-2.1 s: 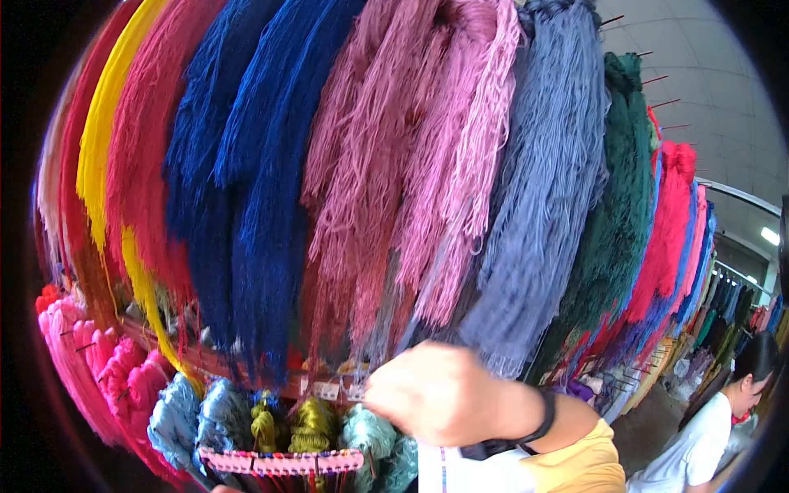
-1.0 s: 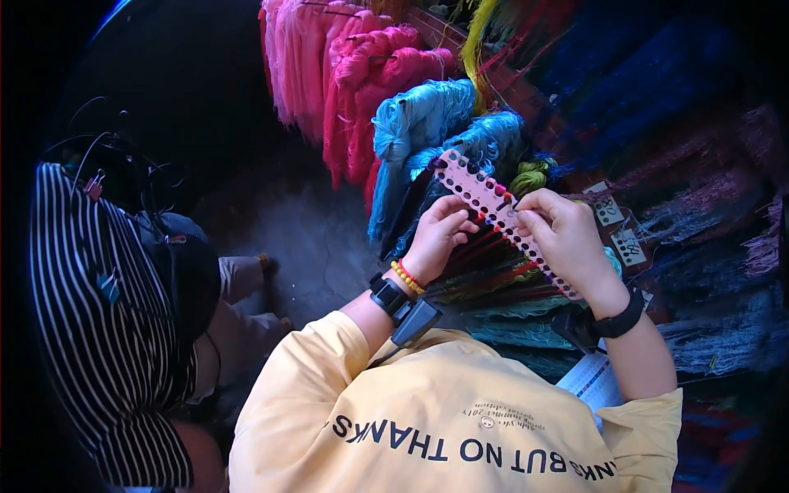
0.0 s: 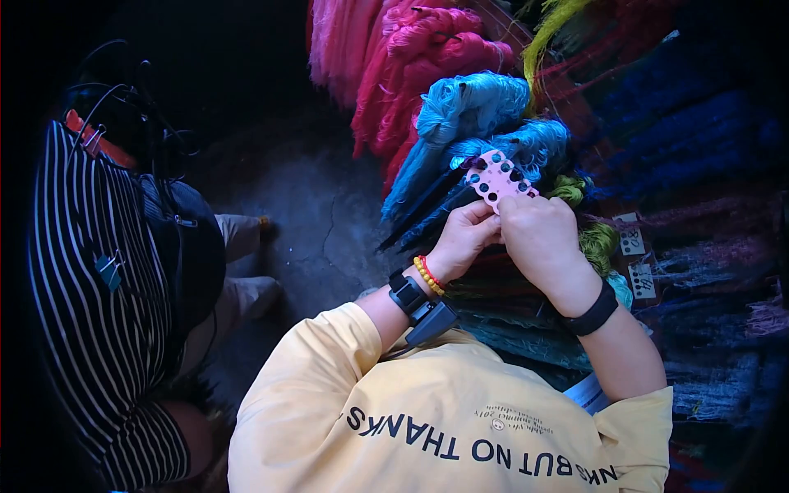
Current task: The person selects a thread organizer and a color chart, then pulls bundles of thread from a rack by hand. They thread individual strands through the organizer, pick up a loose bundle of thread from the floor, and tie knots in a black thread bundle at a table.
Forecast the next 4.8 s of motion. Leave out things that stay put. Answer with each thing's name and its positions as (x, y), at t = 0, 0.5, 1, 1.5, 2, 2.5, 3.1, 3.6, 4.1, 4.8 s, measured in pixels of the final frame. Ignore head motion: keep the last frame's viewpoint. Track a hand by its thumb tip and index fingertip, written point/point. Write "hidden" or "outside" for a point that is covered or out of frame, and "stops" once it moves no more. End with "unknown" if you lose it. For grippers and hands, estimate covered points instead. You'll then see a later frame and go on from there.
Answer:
pink perforated thread organizer: (515, 200) (524, 223) (527, 221) (525, 225) (527, 229) (533, 249) stops
printed paper color chart: (588, 393) (588, 393) (588, 393) (588, 393) (588, 393) (588, 393) (600, 402) (570, 399) (567, 398) (580, 391)
gray-blue thread strand: (512, 225) (493, 224) (508, 233) (406, 254) hidden hidden hidden hidden hidden hidden
left hand: (501, 214)/(511, 204) (455, 221)/(460, 221) (478, 233)/(491, 229) (358, 263)/(353, 274) (494, 221)/(500, 216) (501, 216)/(504, 217) (502, 206)/(502, 208) stops
right hand: (510, 218)/(514, 215) (545, 228)/(550, 227) (540, 230)/(549, 221) (540, 197)/(542, 203) (541, 203)/(542, 208) (682, 261)/(680, 240) (684, 374)/(682, 372) (648, 377)/(652, 370) (641, 377)/(640, 377) (664, 380)/(660, 385)

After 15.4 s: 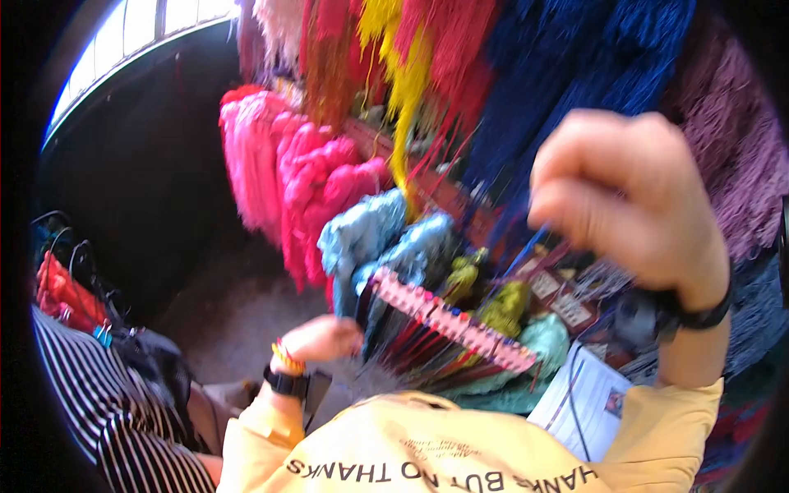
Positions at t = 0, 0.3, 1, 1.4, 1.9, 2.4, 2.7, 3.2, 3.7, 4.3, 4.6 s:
pink perforated thread organizer: (452, 323) (452, 323) (452, 323) (452, 323) (452, 323) (428, 316) (428, 309) (422, 306) (426, 308) (425, 308) (433, 313)
royal blue thread strand: (524, 253) (446, 218) (431, 284) (431, 283) (391, 293) (389, 312) (404, 311) (395, 313) (386, 314) (377, 325) (373, 329)
left hand: (357, 343)/(356, 343) (365, 237)/(381, 212) (408, 283)/(412, 264) (422, 283)/(429, 272) (384, 288)/(390, 289) (375, 308)/(385, 310) (388, 309)/(393, 303) (390, 313)/(395, 305) (371, 321)/(376, 316) (358, 328)/(378, 320) (336, 337)/(342, 351)
right hand: (525, 232)/(538, 220) (472, 217)/(485, 215) (455, 296)/(465, 296) (423, 308)/(394, 246) (400, 291)/(401, 285) (400, 314)/(406, 308) (407, 310)/(411, 306) (398, 311)/(401, 308) (404, 304)/(409, 301) (399, 300)/(411, 293) (412, 295)/(420, 292)

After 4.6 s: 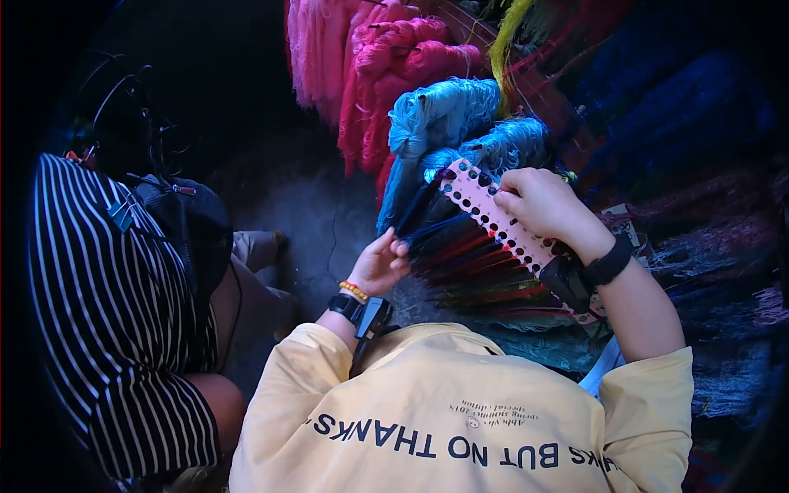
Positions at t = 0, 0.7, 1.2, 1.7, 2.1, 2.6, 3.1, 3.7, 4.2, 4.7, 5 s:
pink perforated thread organizer: (508, 227) (520, 239) (523, 249) stops
printed paper color chart: (602, 367) (602, 367) (602, 367) (622, 404) (595, 404) (581, 404) (589, 400) (587, 406) (589, 409) (577, 400) (581, 412)
left hand: (387, 229)/(392, 247) (294, 292)/(302, 298) (421, 217)/(428, 207) (470, 209)/(473, 210) (472, 210)/(472, 212) (468, 214)/(469, 216) (467, 218)/(469, 219) (468, 220)/(468, 221) (467, 211)/(470, 210) (449, 234)/(448, 231) (462, 245)/(465, 240)
right hand: (499, 198)/(507, 198) (504, 195)/(508, 194) (548, 187)/(551, 178) (695, 334)/(692, 328) (654, 367)/(659, 357) (642, 369)/(644, 368) (656, 361)/(660, 362) (656, 355)/(660, 354) (656, 375)/(673, 349) (642, 413)/(657, 406) (645, 430)/(653, 422)

